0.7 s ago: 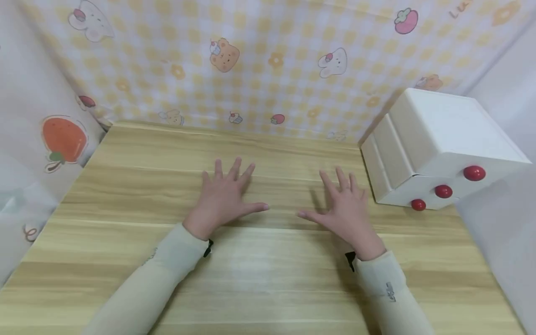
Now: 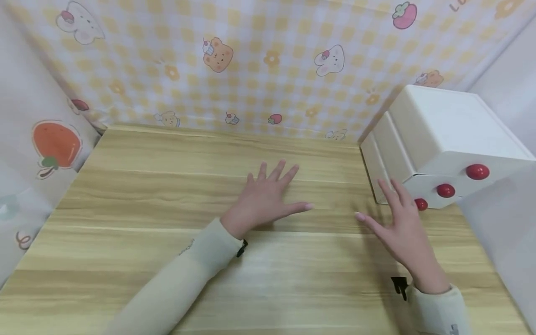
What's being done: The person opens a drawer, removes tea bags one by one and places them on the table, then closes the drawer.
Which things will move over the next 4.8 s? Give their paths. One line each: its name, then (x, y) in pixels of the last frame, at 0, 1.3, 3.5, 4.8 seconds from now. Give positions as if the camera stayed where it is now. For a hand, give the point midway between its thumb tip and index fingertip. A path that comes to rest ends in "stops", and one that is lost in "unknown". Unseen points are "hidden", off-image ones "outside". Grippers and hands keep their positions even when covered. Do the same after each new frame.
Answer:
white three-drawer cabinet: (437, 145) (437, 145) (439, 144) (423, 146)
white drawer with red knob: (474, 167) (474, 167) (474, 166) (454, 170)
white drawer with red knob: (442, 187) (442, 187) (443, 186) (425, 189)
left hand: (302, 185) (378, 192) (408, 184) (392, 192)
right hand: (368, 197) (480, 191) (480, 182) (468, 183)

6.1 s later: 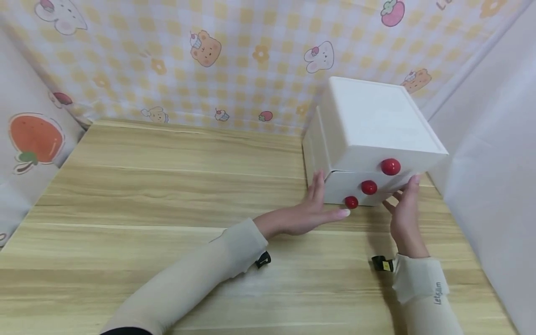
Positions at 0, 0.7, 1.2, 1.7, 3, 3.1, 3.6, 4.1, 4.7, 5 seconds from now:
white three-drawer cabinet: (368, 140) (341, 135) (320, 131) (299, 127) (283, 122) stops
white drawer with red knob: (389, 161) (356, 155) (333, 150) (307, 145) (287, 141) (287, 141) (287, 141) (286, 140) (286, 142) (287, 147)
white drawer with red knob: (368, 183) (337, 180) (316, 175) (290, 168) (268, 159) stops
left hand: (332, 189) (303, 188) (280, 185) (256, 178) (241, 75) (246, 72) (250, 74) (247, 76) stops
right hand: (411, 169) (379, 165) (356, 160) (335, 158) (330, 153) (327, 155) (284, 157) (276, 143) (280, 148) (279, 157)

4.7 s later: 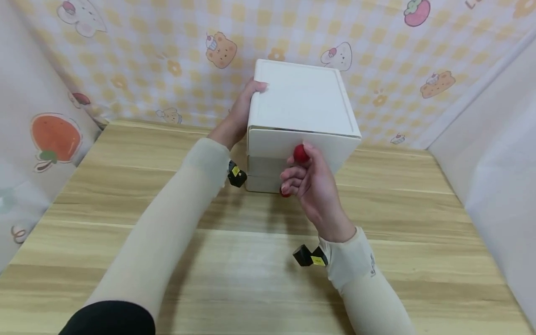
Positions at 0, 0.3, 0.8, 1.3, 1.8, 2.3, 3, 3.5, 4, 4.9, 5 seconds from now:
white drawer with red knob: (301, 146) (302, 151) (304, 156) (305, 163) (302, 169) stops
right hand: (296, 153) (294, 161) (296, 177) (300, 196) (295, 210) (302, 214) (315, 187) (293, 178) (277, 172) (292, 180) (293, 183)

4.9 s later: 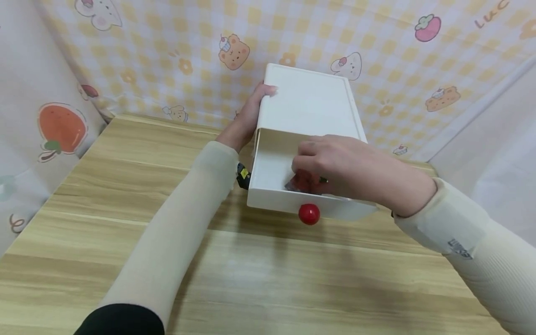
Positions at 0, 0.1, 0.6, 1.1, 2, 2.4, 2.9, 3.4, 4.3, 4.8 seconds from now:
red and black tea bag: (307, 181) (308, 181) (321, 178) (345, 169) (407, 171) (417, 180) (396, 198) (373, 218) (361, 226) (362, 227)
right hand: (301, 184) (302, 186) (315, 190) (341, 174) (401, 166) (413, 175) (392, 193) (371, 208) (357, 214) (359, 218)

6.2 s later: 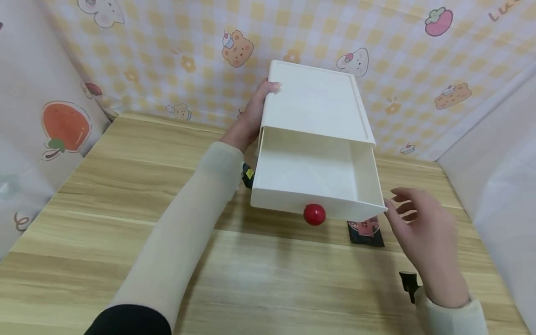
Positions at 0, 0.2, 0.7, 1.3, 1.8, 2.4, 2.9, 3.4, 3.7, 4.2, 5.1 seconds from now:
white drawer with red knob: (316, 177) (316, 177) (316, 177) (316, 177) (316, 172) (315, 164) (316, 155) (315, 150) stops
right hand: (387, 199) (392, 201) (371, 214) (307, 219) (308, 202) (305, 187) (306, 171) (306, 161) (306, 156) (309, 162) (292, 185)

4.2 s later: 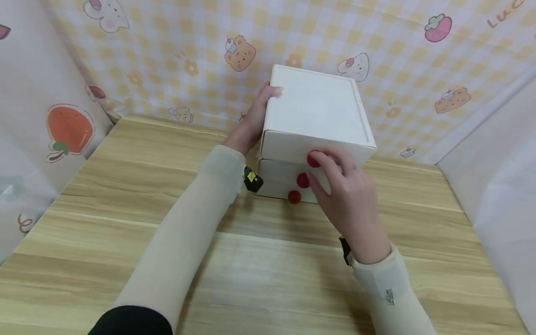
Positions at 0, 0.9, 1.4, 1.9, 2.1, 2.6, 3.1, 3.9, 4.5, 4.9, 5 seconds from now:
white drawer with red knob: (302, 174) (302, 174) (302, 174) (302, 174) (302, 174) (304, 174) (306, 182) (307, 193) (305, 198) (305, 203) (305, 204)
right hand: (311, 165) (294, 187) (296, 180) (296, 181) (296, 181) (296, 180) (295, 193) (298, 210) (297, 224) (300, 242) (299, 245)

